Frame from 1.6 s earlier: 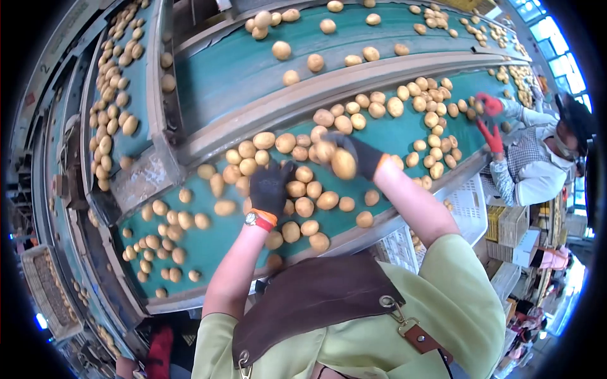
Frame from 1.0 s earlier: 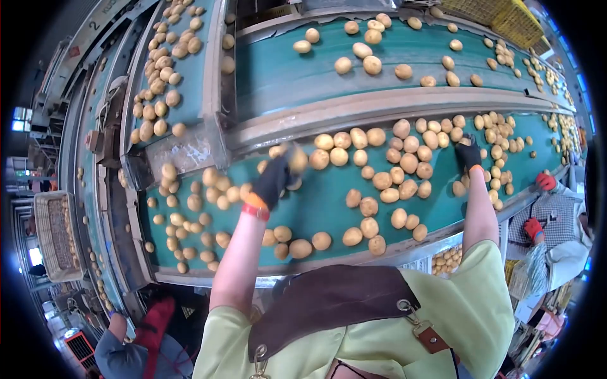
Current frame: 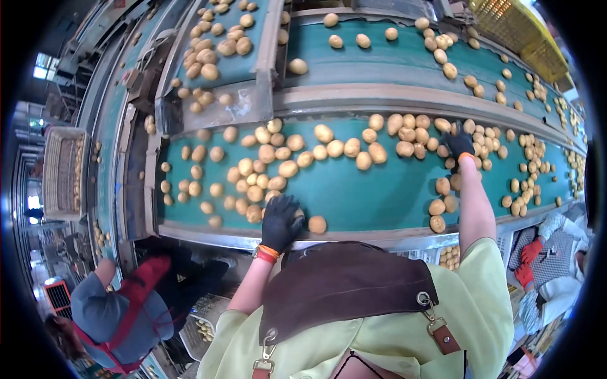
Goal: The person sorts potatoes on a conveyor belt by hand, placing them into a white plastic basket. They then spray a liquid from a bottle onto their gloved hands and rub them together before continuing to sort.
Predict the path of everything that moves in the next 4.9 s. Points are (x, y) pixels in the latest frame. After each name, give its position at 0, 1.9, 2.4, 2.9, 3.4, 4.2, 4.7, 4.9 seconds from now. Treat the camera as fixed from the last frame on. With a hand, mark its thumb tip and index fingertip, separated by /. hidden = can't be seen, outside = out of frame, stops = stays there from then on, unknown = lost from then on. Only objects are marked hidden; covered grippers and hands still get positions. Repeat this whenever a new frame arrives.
small white spray bottle: hidden hidden (540, 294) (540, 294) (515, 276) (301, 349) (207, 337) (201, 325)
left hand: (301, 219)/(298, 204) (298, 160)/(305, 159) (287, 219)/(293, 201) (287, 217)/(292, 203) (310, 216)/(316, 202) (275, 314)/(282, 304) (213, 319)/(206, 310) (209, 307)/(199, 300)
right hand: (441, 132)/(453, 123) (382, 187)/(371, 181) (435, 253)/(433, 243) (474, 279)/(482, 277) (498, 277)/(510, 271) (284, 328)/(292, 297) (215, 329)/(220, 318) (210, 323)/(217, 313)

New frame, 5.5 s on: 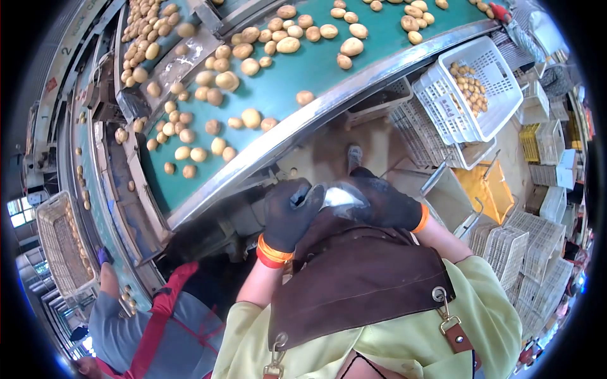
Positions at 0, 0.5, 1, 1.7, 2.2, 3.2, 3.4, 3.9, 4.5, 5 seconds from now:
small white spray bottle: (340, 197) (361, 239) (389, 149) (354, 133) (348, 129) (347, 99) (347, 103) (334, 120) (332, 127) (348, 141)
left hand: (319, 186)/(306, 200) (332, 237)/(325, 235) (234, 139)/(237, 144) (309, 145)/(318, 135) (312, 143)/(313, 133) (317, 96)/(318, 84) (315, 102)/(319, 94) (312, 115)/(317, 114) (309, 126)/(314, 125) (277, 134)/(292, 136)
right hand: (340, 214)/(336, 195) (354, 250)/(345, 233) (390, 149)/(374, 157) (339, 164)/(344, 139) (338, 147)/(342, 123) (336, 123)/(339, 101) (334, 131)/(339, 100) (329, 141)/(332, 113) (329, 151)/(328, 121) (358, 109)/(339, 147)

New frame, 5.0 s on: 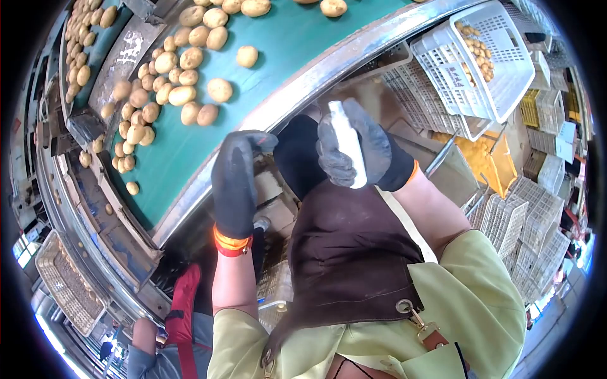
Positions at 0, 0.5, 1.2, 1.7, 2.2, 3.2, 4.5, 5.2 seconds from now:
small white spray bottle: (348, 147) (362, 138) hidden hidden (335, 161) (350, 137) (372, 154) (337, 141)
left hand: (246, 144)/(267, 143) (303, 195)/(310, 192) (313, 211)/(318, 209) (316, 215)/(323, 212) (270, 198)/(270, 191) (192, 175)/(187, 170) (189, 178)/(190, 178) (188, 180)/(191, 180)
right hand: (353, 96)/(332, 150) (357, 115)/(354, 136) (346, 106)/(347, 118) (330, 98)/(334, 102) (335, 137)/(329, 155) (357, 111)/(347, 123) (369, 133)/(356, 148) (325, 123)/(336, 142)

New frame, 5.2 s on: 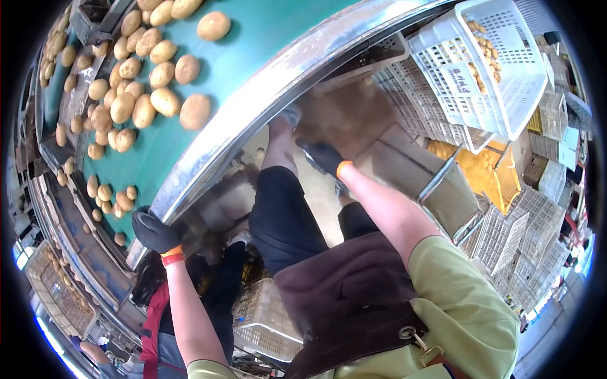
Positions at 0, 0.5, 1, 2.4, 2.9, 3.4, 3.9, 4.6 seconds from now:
small white spray bottle: (312, 160) hidden hidden (385, 138) (425, 172) (442, 92) (495, 21) outside
left hand: (142, 213)/(148, 211) (141, 215)/(145, 208) (140, 214)/(146, 210) (152, 209)/(144, 207) (148, 207)/(147, 205) (146, 201)/(144, 203) (235, 42)/(192, 28) outside
right hand: (297, 138)/(311, 161) (298, 111)/(305, 127) (275, 159)/(291, 156) (375, 121)/(366, 120) (420, 171)/(412, 150) (442, 86)/(423, 71) (496, 17)/(484, 10) unknown

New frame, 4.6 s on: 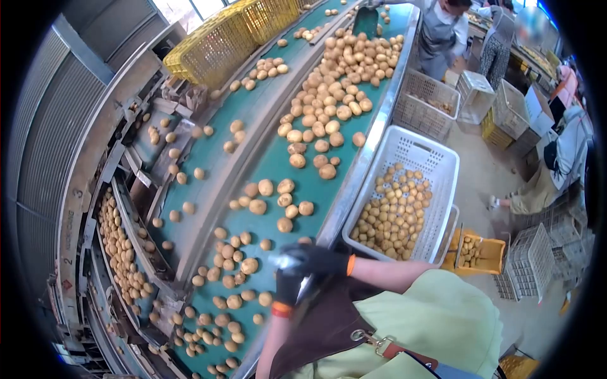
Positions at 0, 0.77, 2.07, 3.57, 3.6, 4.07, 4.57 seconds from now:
small white spray bottle: (285, 261) hidden (232, 299) (226, 259) (221, 255) (288, 122) (299, 103)
brown potato: hidden hidden hidden (220, 206) (223, 211) (225, 182) hidden
left hand: (303, 267)/(302, 259) (219, 311)/(219, 310) (246, 296)/(238, 290) (235, 257)/(235, 252) (230, 255)/(231, 250) (264, 130)/(267, 131) (285, 105)/(286, 108)
right hand: (294, 275)/(282, 253) (340, 90)/(344, 86) (290, 182)/(287, 181) (224, 211)/(216, 203) (226, 212)/(219, 206) (215, 174)/(214, 172) (276, 138)/(266, 138)

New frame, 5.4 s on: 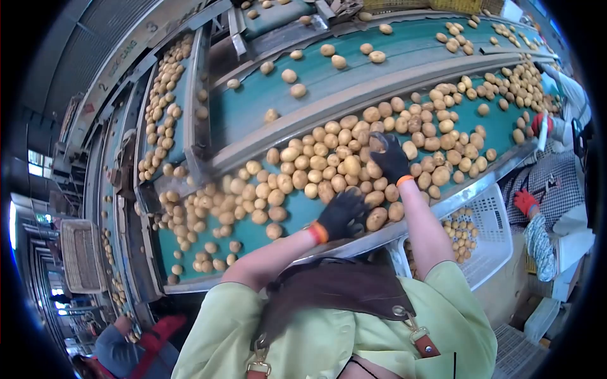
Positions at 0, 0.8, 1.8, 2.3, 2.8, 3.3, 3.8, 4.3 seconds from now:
oblong potato: hidden hidden (243, 188) (221, 119) hidden hidden hidden hidden
left hand: (359, 226)/(365, 208) (257, 222)/(255, 210) (231, 218)/(230, 210) (203, 223)/(198, 216) (198, 241)/(196, 234) (179, 225)/(177, 220) (182, 211)/(181, 206) (159, 187)/(161, 182)
right hand: (368, 154)/(372, 133) (283, 142)/(284, 137) (229, 185)/(235, 183) (231, 178)/(233, 173) (195, 168)/(197, 165) (186, 187)/(184, 179) (189, 215)/(188, 211) (184, 201)/(185, 199)

